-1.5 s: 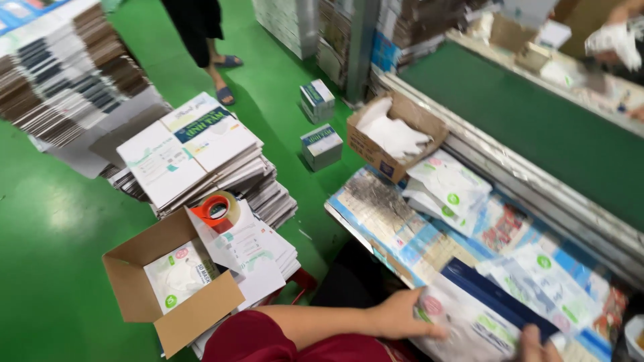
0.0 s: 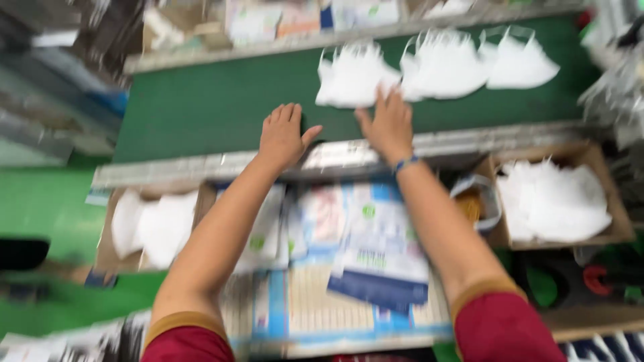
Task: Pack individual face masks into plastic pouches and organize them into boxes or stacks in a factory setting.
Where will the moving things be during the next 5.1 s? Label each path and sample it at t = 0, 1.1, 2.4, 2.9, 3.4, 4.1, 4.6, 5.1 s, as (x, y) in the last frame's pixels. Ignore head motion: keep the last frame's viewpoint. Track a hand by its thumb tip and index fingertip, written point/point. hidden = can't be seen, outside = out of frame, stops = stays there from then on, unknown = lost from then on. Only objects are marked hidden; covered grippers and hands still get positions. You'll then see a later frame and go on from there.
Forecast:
bunch of white face masks: (356, 77) (292, 311) (382, 266) (406, 318) (345, 313) hidden hidden hidden
plastic mask pouch with navy top: (382, 241) (382, 241) (382, 241) (364, 242) (414, 296) (366, 347) outside outside
left hand: (322, 128)/(303, 104) (290, 312)/(262, 275) (382, 306)/(385, 271) (403, 315)/(399, 270) (334, 314)/(343, 289) (347, 348)/(360, 336) outside outside
right hand: (361, 111)/(383, 88) (295, 311)/(290, 271) (399, 232)/(392, 223) (380, 266)/(372, 255) (372, 291)/(360, 280) outside outside (353, 360)/outside

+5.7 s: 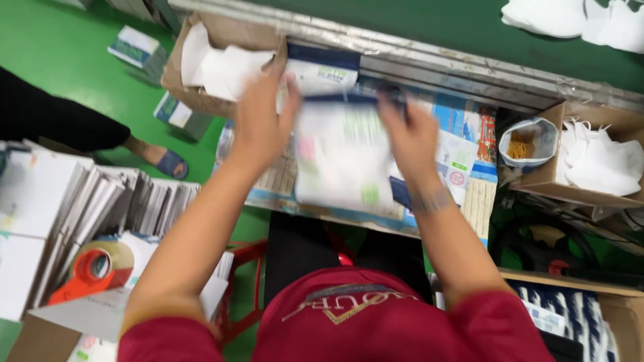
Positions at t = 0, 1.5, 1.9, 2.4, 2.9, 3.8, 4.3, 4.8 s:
stack of filled mask pouches: (322, 78) (348, 152) (263, 273) outside outside outside outside hidden
white and blue thank-you box: (75, 327) (75, 327) (75, 327) (75, 327) (75, 327) (144, 359) outside outside
orange tape dispenser: (96, 271) (96, 271) (96, 271) (96, 271) (96, 271) (96, 271) (96, 271) (98, 289)
left hand: (302, 103)/(291, 81) (328, 179)/(297, 126) (246, 289)/(228, 241) outside/(70, 352) (129, 336)/(72, 340) outside/(167, 361) outside outside
right hand: (380, 106)/(383, 109) (352, 181)/(350, 153) (311, 326)/(268, 267) (335, 290)/(309, 268) (439, 209)/(409, 183) (148, 356)/(120, 343) (133, 351)/(136, 337) (76, 348)/(73, 322)

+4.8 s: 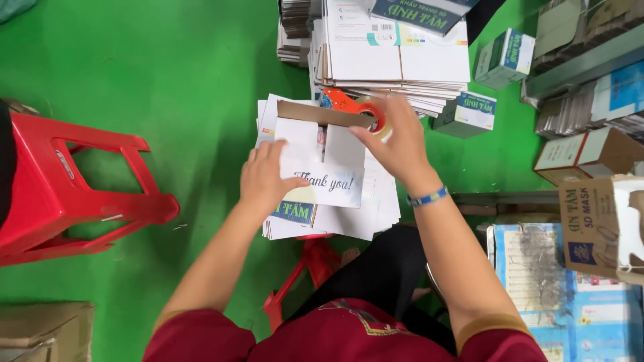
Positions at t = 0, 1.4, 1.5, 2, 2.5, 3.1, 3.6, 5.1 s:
white and blue thank-you box: (320, 159) (313, 168) (307, 167) (307, 165) (307, 165) (312, 161) (313, 167) (315, 167)
orange tape dispenser: (357, 109) (346, 159) (344, 158) (349, 158) (344, 161) (328, 158) (331, 160) (372, 48)
left hand: (305, 187)/(283, 141) (284, 163)/(287, 143) (273, 155)/(270, 135) (296, 141)/(306, 148) (260, 132)/(265, 137) (273, 140)/(275, 144) (282, 139)/(270, 108) (296, 155)/(300, 129)
right hand: (352, 133)/(364, 118) (353, 161)/(357, 166) (350, 161)/(354, 167) (359, 164)/(358, 163) (344, 164)/(359, 165) (320, 159)/(347, 163) (323, 159)/(353, 166) (324, 129)/(336, 92)

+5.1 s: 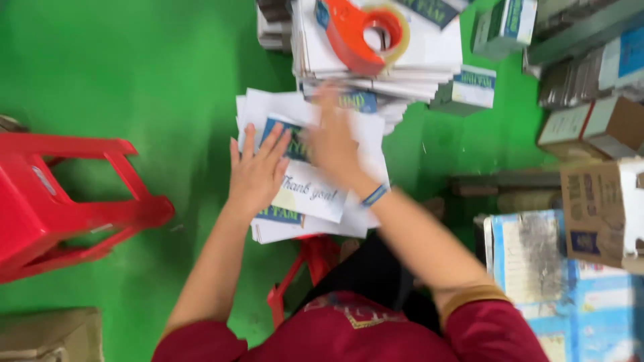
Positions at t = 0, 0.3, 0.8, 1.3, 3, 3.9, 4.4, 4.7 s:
white and blue thank-you box: (304, 173) (301, 172) (321, 217) hidden (449, 12) stops
left hand: (283, 161)/(285, 133) (275, 156)/(262, 123) (269, 196)/(283, 188) (528, 117)/(527, 86) (511, 298)/(527, 281) (502, 282)/(511, 274) (500, 282)/(510, 272) (547, 297)/(567, 291)
right hand: (311, 131)/(321, 91) (318, 157)/(341, 126) (372, 224)/(367, 199) outside unknown

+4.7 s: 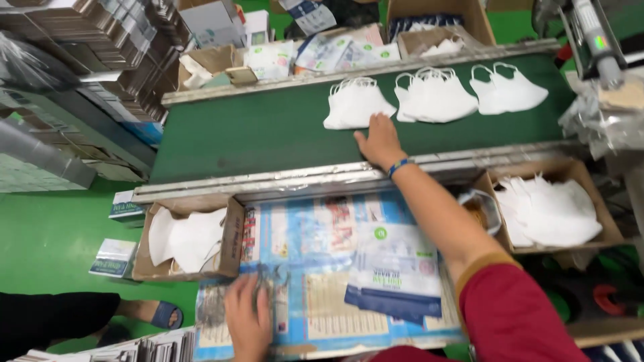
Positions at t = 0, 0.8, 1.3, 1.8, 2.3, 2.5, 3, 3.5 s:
bunch of white face masks: (357, 105) (336, 118) outside outside outside outside outside outside
plastic mask pouch with navy top: (394, 271) (394, 271) (394, 271) (394, 271) (394, 271) (394, 271) (386, 274) (382, 276)
left hand: (265, 289)/(258, 273) (344, 141)/(335, 112) (299, 320)/(268, 281) (298, 315)/(281, 294) (285, 335)/(280, 303) outside outside/(386, 320) outside/(388, 350)
right hand: (356, 134)/(373, 114) (375, 126)/(379, 112) (319, 306)/(307, 280) (310, 306)/(304, 285) (290, 345)/(281, 335) (353, 333)/(349, 324) (394, 305)/(394, 300) (394, 294)/(393, 290)

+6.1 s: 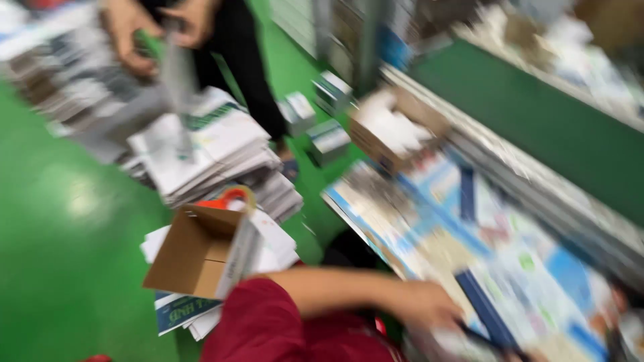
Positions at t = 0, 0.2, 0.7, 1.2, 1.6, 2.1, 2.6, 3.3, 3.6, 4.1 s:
plastic mask pouch with navy top: (453, 344) (430, 287) (431, 200) (431, 200) (448, 222) (448, 200) (443, 196) stops
empty mask pouch with navy top: (485, 201) (485, 201) (489, 205) (532, 281) (527, 283) (538, 289) stops
bunch of white face masks: hidden hidden hidden outside outside outside (629, 164) (476, 262) (434, 281) (435, 289)
left hand: (452, 326)/(452, 321) (430, 246)/(433, 243) (480, 233)/(486, 215) (533, 330)/(537, 303) (429, 248)/(443, 222) (439, 256)/(452, 241) (572, 180)/(545, 160) (447, 263)/(462, 200) (424, 275)/(437, 246) (431, 274)/(439, 263)

